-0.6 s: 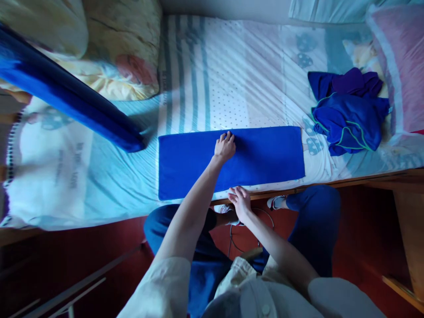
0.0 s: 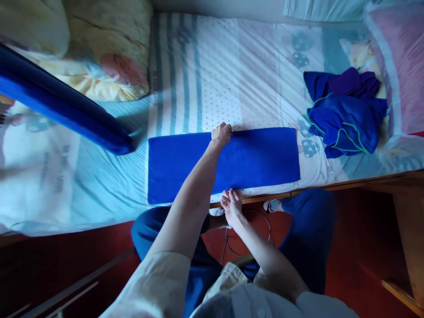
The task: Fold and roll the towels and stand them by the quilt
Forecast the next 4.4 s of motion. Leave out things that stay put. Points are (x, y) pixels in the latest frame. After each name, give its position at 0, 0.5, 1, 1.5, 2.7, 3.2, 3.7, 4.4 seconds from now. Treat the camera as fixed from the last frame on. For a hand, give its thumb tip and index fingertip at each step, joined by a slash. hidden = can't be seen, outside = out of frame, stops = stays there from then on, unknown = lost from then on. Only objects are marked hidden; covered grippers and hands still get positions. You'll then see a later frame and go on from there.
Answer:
plain blue towel: (225, 163) (237, 169) (263, 247) hidden outside (217, 180) (241, 164) (240, 169)
left hand: (231, 132)/(231, 130) (225, 118)/(227, 115) (163, 128)/(170, 117) (56, 210)/(68, 163) (133, 247)/(143, 201) (144, 172)/(138, 148) (216, 189)/(213, 184) (214, 181)/(212, 176)
right hand: (229, 186)/(229, 188) (251, 197)/(252, 197) (329, 210)/(324, 187) (398, 254)/(377, 196) (305, 205)/(306, 182) (302, 156)/(300, 151) (271, 185)/(270, 184) (271, 184)/(270, 180)

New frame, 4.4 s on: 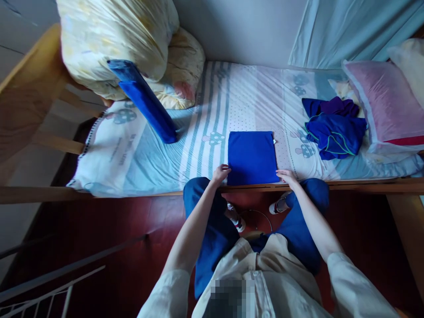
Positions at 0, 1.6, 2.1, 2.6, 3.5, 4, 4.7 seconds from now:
left hand: (231, 169)/(229, 167) (232, 137)/(228, 129) (231, 135)/(231, 134) (243, 137)/(240, 129) (251, 161)/(248, 152) (233, 174)/(227, 166) (228, 178)/(227, 181)
right hand: (275, 174)/(274, 172) (269, 135)/(268, 133) (267, 133)/(268, 132) (254, 139)/(255, 132) (252, 162)/(252, 151) (268, 171)/(269, 162) (275, 176)/(275, 179)

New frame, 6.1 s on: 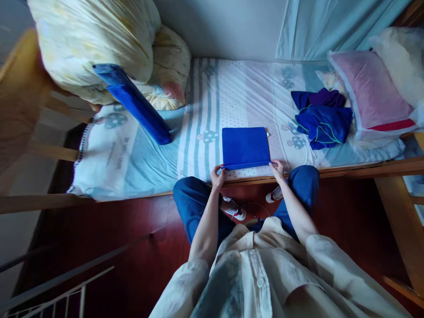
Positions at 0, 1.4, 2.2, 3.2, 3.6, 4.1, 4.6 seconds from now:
plain blue towel: (246, 148) (246, 156) (246, 155) (246, 157) stops
left hand: (224, 167)/(223, 167) (222, 170)/(221, 170) (227, 176)/(232, 169) (226, 168)/(226, 166) (223, 168)/(223, 169) stops
right hand: (269, 162)/(270, 162) (269, 165)/(269, 166) (268, 171)/(261, 167) (265, 164)/(266, 163) (265, 163)/(268, 167) (267, 162)/(268, 165) (267, 162)/(269, 164)

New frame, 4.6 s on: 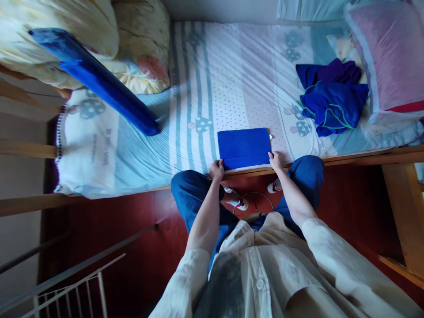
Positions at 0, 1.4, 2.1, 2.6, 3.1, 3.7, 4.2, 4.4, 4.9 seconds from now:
left hand: (220, 159)/(222, 163) (226, 166)/(232, 158) (222, 171)/(231, 163) (227, 159)/(225, 158) (221, 159)/(220, 161) (221, 160)/(220, 161) (222, 161)/(220, 158) (227, 164)/(224, 154) (225, 167)/(230, 155)
right hand: (269, 152)/(270, 153) (269, 161)/(257, 156) (270, 163)/(260, 160) (265, 154)/(266, 153) (266, 151)/(272, 157) (267, 152)/(272, 157) (267, 152)/(269, 153) (267, 155)/(266, 148) (270, 161)/(259, 153)

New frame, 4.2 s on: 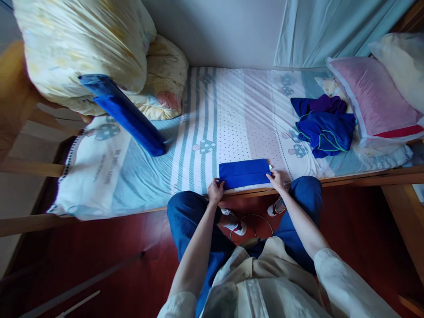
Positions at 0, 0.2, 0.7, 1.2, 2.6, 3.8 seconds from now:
plain blue towel: (245, 174) (246, 173) (244, 174) (245, 179) (240, 175) (164, 128)
left hand: (222, 181)/(220, 179) (227, 184)/(225, 174) (224, 187)/(230, 176) (220, 192)/(229, 184) unknown
right hand: (266, 172)/(268, 173) (266, 175)/(265, 168) (269, 181)/(259, 173) (271, 183)/(263, 178) (257, 174)/(255, 163) (171, 129)/(177, 124)

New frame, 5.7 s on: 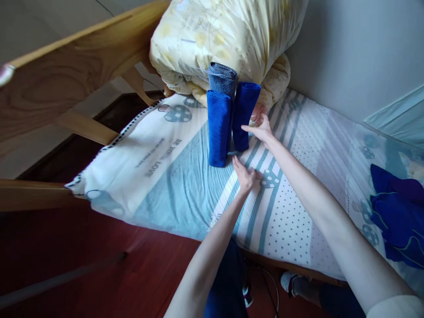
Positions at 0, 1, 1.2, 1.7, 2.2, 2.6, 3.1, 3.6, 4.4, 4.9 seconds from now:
plain blue towel: (244, 115) (246, 128) stops
blue towel with green trim: (401, 228) (401, 228) (401, 228) (422, 239) outside outside outside outside outside outside
left hand: (253, 166)/(237, 154) (299, 246)/(301, 226) (297, 243)/(299, 225) (293, 241)/(295, 221) (288, 313)/(293, 299) outside unknown
right hand: (240, 125)/(253, 111) (384, 267)/(388, 262) (410, 264)/(417, 256) outside unknown

